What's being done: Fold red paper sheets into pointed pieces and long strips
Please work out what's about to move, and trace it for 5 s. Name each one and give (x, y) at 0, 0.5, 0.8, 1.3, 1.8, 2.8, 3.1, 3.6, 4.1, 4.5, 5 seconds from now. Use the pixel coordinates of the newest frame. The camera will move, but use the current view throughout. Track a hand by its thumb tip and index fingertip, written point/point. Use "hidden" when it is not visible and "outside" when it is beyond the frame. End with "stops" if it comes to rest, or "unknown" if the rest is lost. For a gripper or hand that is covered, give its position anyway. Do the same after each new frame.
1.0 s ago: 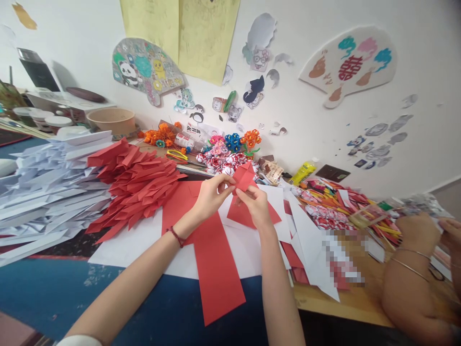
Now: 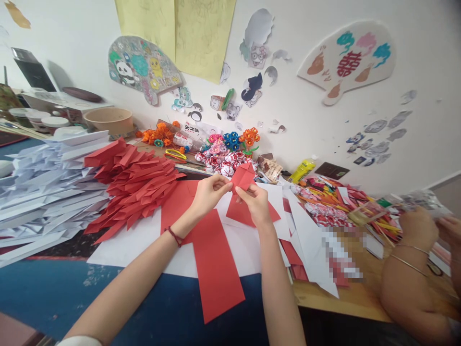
small folded red paper: (243, 177) (242, 177) (242, 177) (245, 177) (243, 180) (238, 186) (237, 188) (227, 201) (227, 203) stops
left hand: (233, 183)/(231, 186) (235, 186)/(233, 192) (236, 188)/(235, 193) (237, 190)/(232, 197) (231, 183)/(231, 188) (225, 187)/(223, 187) (222, 188)/(221, 187) (217, 198)/(218, 196) (217, 199)/(221, 197) (218, 197)/(223, 198) (220, 202)/(221, 203)
right hand: (239, 188)/(238, 192) (240, 187)/(239, 192) (240, 186)/(240, 192) (241, 185)/(241, 190) (237, 188)/(236, 189) (247, 185)/(246, 185) (243, 191)/(243, 188) (235, 203)/(236, 201) (236, 202)/(234, 199) (237, 202)/(233, 198) (237, 201)/(233, 204)

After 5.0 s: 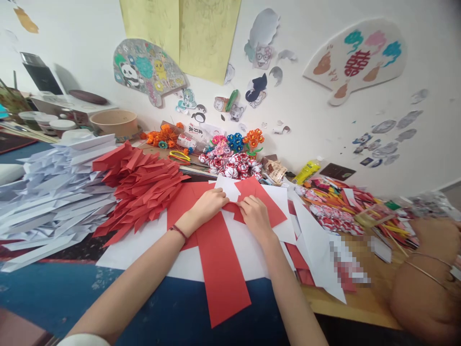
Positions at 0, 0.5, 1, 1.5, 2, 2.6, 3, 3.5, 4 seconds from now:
small folded red paper: (232, 208) (232, 208) (231, 207) (231, 208) (231, 206) (275, 202) (289, 200) (286, 195) (282, 192)
left hand: (225, 204)/(226, 206) (224, 208)/(222, 209) (218, 205)/(225, 208) (220, 205)/(225, 207) (230, 201)/(227, 200) (276, 199)/(269, 202) (289, 204)/(286, 200) (281, 192)/(279, 194) (278, 190)/(276, 193)
right hand: (242, 204)/(238, 206) (241, 206)/(238, 211) (247, 211)/(237, 210) (243, 209)/(235, 207) (237, 204)/(237, 202) (288, 192)/(282, 191) (302, 193)/(296, 188) (300, 192)/(287, 189) (286, 194)/(282, 197)

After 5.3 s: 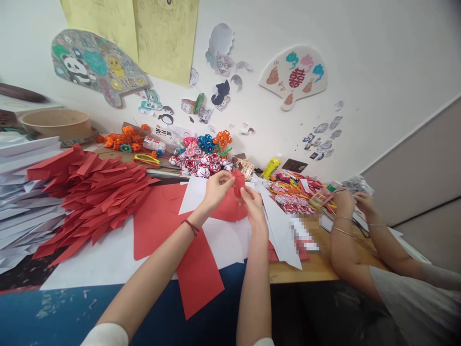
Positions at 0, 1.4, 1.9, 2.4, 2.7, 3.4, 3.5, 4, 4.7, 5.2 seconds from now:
small folded red paper: (238, 184) (233, 188) (231, 192) (226, 203) stops
left hand: (235, 178)/(233, 180) (227, 184)/(225, 184) (227, 191)/(225, 190) (218, 204)/(218, 201) (221, 204)/(221, 200) (220, 204)/(223, 201) (219, 203)/(223, 201) (219, 200)/(223, 202) (222, 203)/(221, 205) (221, 204)/(220, 207)
right hand: (242, 189)/(238, 187) (242, 189)/(241, 190) (239, 193)/(240, 192) (233, 204)/(234, 202) (234, 204)/(232, 200) (232, 204)/(228, 201) (233, 204)/(228, 202) (235, 204)/(231, 206) (236, 205)/(230, 206) (232, 207)/(229, 206)

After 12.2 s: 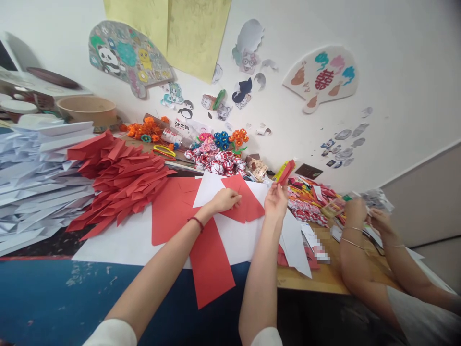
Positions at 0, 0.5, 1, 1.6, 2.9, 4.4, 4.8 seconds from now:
small folded red paper: hidden hidden (278, 173) (262, 172) (234, 178) (239, 180) (239, 179)
left hand: (241, 197)/(239, 207) (241, 198)/(239, 207) (241, 199)/(239, 208) (239, 195)/(239, 205) (234, 180)/(234, 184) (233, 189)/(234, 189) (236, 191)/(239, 185)

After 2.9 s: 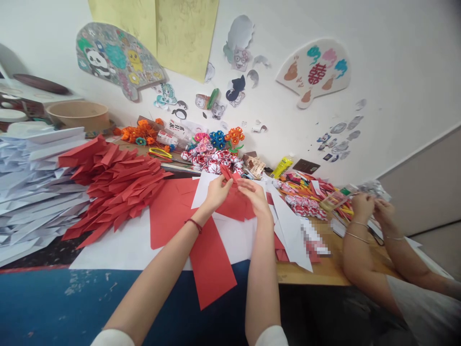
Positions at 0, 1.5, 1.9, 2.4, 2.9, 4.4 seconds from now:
left hand: (231, 179)/(231, 183) (231, 188)/(231, 188) (233, 190)/(236, 184) (229, 188)/(229, 188) (228, 189)/(229, 189) (239, 190)/(237, 181)

